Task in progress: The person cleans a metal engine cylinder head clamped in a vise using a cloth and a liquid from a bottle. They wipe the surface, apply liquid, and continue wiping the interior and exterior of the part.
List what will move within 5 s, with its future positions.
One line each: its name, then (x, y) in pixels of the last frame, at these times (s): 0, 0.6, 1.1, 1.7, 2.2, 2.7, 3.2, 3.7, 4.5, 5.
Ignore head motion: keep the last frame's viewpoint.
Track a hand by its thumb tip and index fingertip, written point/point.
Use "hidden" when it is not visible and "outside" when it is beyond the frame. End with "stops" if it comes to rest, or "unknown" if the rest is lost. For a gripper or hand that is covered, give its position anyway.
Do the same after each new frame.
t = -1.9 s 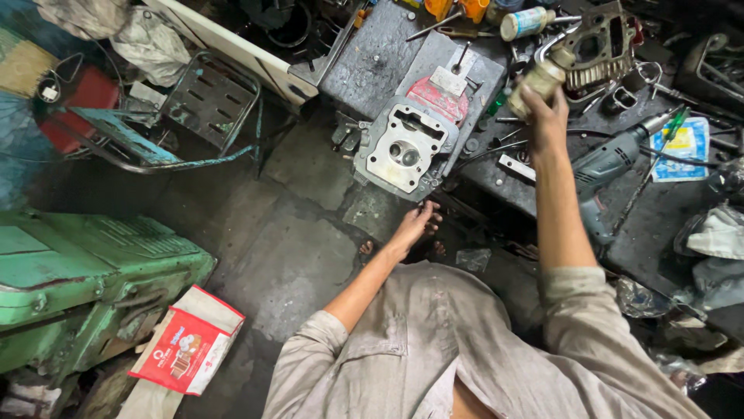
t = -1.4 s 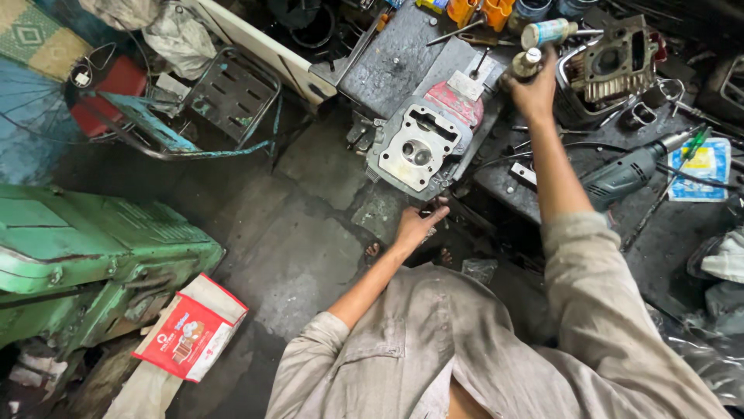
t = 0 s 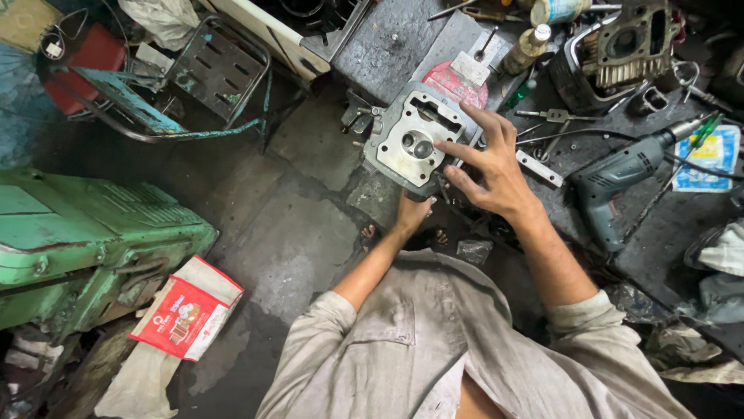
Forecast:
left hand: (432, 184)/(434, 178) (448, 194)/(452, 192) (439, 179)/(453, 174) (427, 180)/(448, 170) (430, 169)/(455, 163) (440, 170)/(459, 156) (439, 166)/(459, 154) (440, 179)/(460, 171) (438, 164)/(461, 158) (432, 179)/(456, 168)
right hand: (448, 173)/(439, 146) (438, 169)/(430, 141) (501, 128)/(501, 121) (439, 155)/(473, 129) (442, 166)/(472, 138) (438, 163)/(473, 134) (439, 154)/(481, 131) (440, 148)/(487, 123) (437, 154)/(473, 130) (439, 156)/(484, 132)

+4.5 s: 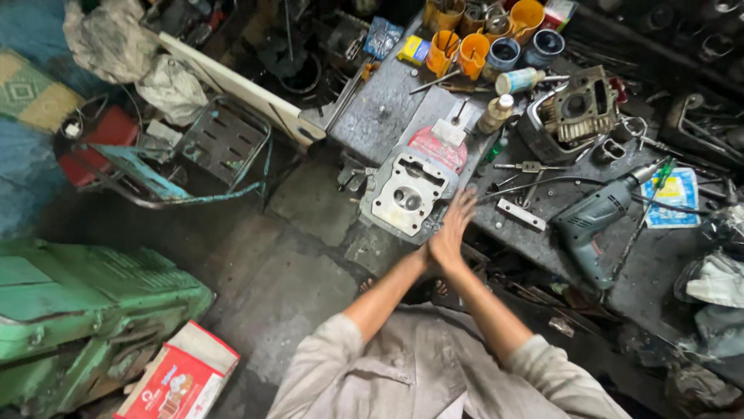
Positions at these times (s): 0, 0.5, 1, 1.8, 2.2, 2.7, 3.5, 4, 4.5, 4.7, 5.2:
left hand: (434, 216)/(455, 209) (429, 229)/(451, 219) (427, 229)/(444, 219) (434, 224)/(452, 213) (433, 221)/(454, 211) (439, 217)/(458, 203) (432, 217)/(452, 202) (437, 229)/(451, 211) (429, 234)/(443, 222) (426, 214)/(450, 203) (430, 219)/(448, 206)
right hand: (432, 206)/(463, 184) (434, 208)/(472, 185) (443, 204)/(474, 182) (437, 208)/(471, 181) (435, 211)/(464, 180) (447, 200)/(472, 169) (440, 218)/(467, 189) (446, 214)/(471, 180) (443, 212)/(467, 184) (442, 216)/(466, 194) (428, 219)/(457, 194)

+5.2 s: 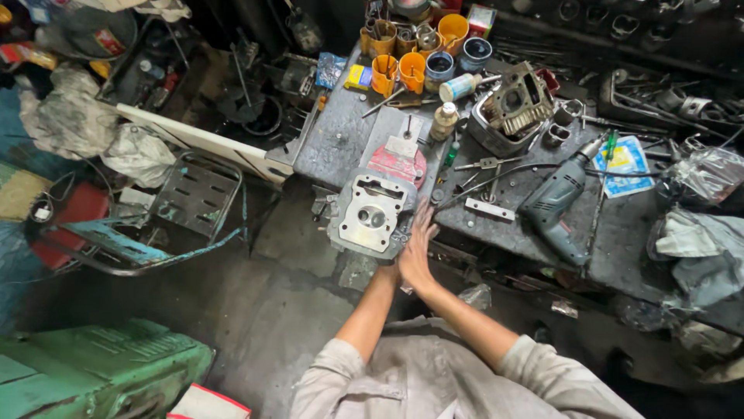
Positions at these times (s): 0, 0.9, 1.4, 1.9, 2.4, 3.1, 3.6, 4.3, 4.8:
left hand: (404, 226)/(420, 210) (404, 221)/(422, 209) (400, 236)/(416, 221) (402, 237)/(411, 222) (397, 236)/(411, 223) (400, 225)/(417, 208) (400, 235)/(417, 224) (398, 227)/(421, 211) (403, 226)/(422, 211)

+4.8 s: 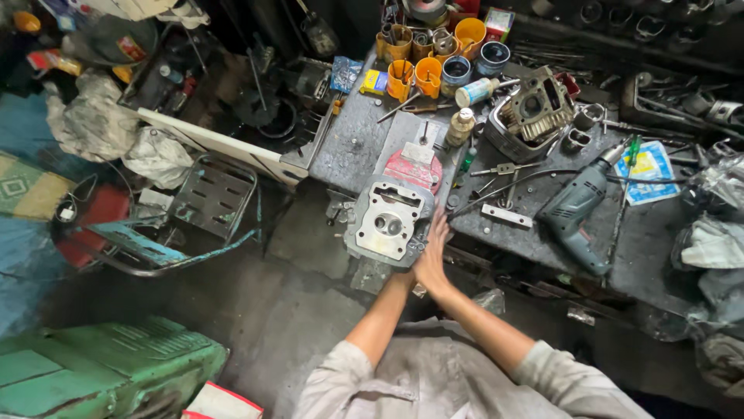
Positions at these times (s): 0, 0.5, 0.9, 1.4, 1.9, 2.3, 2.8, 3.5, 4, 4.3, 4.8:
steel engine valve: (394, 227) (396, 226) (396, 228) (398, 229) (397, 231) (396, 229) (396, 226) (401, 232) (403, 222) stops
left hand: (418, 230)/(437, 215) (438, 242)/(428, 218) (418, 233)/(435, 223) (423, 237)/(437, 225) (418, 241)/(433, 231) (424, 235)/(440, 218) (419, 242)/(432, 226) (421, 235)/(440, 222) (429, 225)/(449, 211) (432, 231)/(446, 220) (433, 231)/(446, 214)
right hand: (407, 236)/(434, 207) (409, 230)/(434, 200) (418, 231)/(441, 204) (415, 228)/(444, 201) (414, 224)/(447, 195) (417, 224)/(440, 196) (413, 223)/(449, 194) (429, 237)/(449, 212) (422, 230)/(446, 203) (419, 220)/(451, 193) (421, 232)/(446, 204)

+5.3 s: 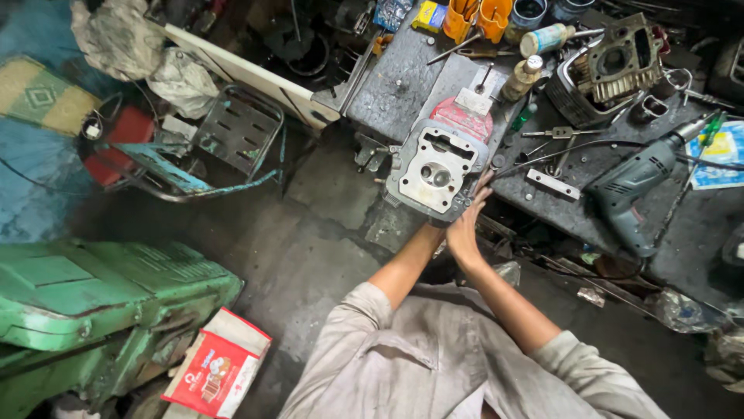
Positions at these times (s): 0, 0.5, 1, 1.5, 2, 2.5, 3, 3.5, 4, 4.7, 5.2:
steel engine valve: (441, 178) (438, 178) (434, 178) (428, 180) (428, 180) (428, 180) (428, 180) (428, 180) (428, 180) (410, 171) (354, 120)
thin dark rod: hidden hidden hidden hidden (468, 254) (435, 259) (376, 98) hidden hidden hidden hidden
left hand: (468, 187)/(491, 174) (461, 192)/(481, 181) (458, 189)/(479, 180) (438, 256)/(445, 252) (428, 254)/(430, 242) (415, 275)/(415, 271) (361, 116)/(355, 109) (403, 91)/(409, 88) (413, 177)/(421, 159) (427, 180)/(431, 162) (376, 149)/(377, 120)
right hand: (456, 187)/(486, 167) (443, 191)/(478, 167) (447, 185)/(482, 162) (448, 234)/(442, 225) (469, 260)/(471, 262) (458, 269)/(459, 240) (487, 262)/(485, 251) (497, 252)/(484, 249) (477, 192)/(454, 196) (475, 191)/(460, 188) (471, 203)/(456, 194)

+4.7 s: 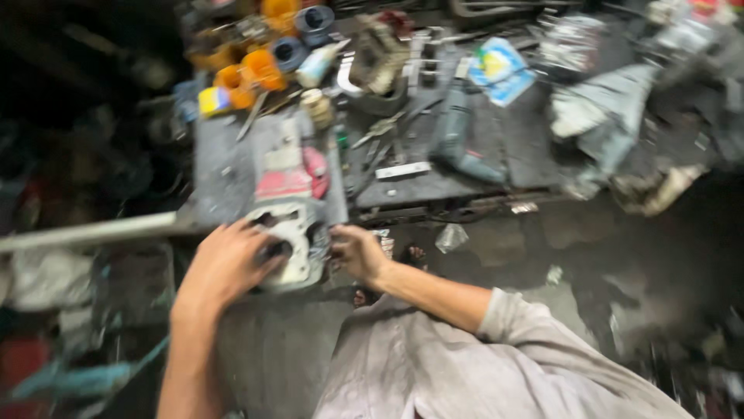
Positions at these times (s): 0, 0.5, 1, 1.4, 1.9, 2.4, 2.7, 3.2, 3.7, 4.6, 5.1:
steel engine valve: (279, 249) (179, 262) (282, 348) (391, 332) (343, 318) (367, 373) outside outside outside outside outside
left hand: (280, 262)/(274, 243) (192, 292)/(180, 265) (295, 369)/(287, 337) (376, 345)/(380, 314) (338, 343)/(337, 315) (387, 412)/(374, 377) outside outside outside outside outside
right hand: (340, 227)/(330, 231) (342, 240)/(330, 239) (369, 249)/(362, 252) (374, 257)/(370, 254) outside outside outside outside outside outside outside

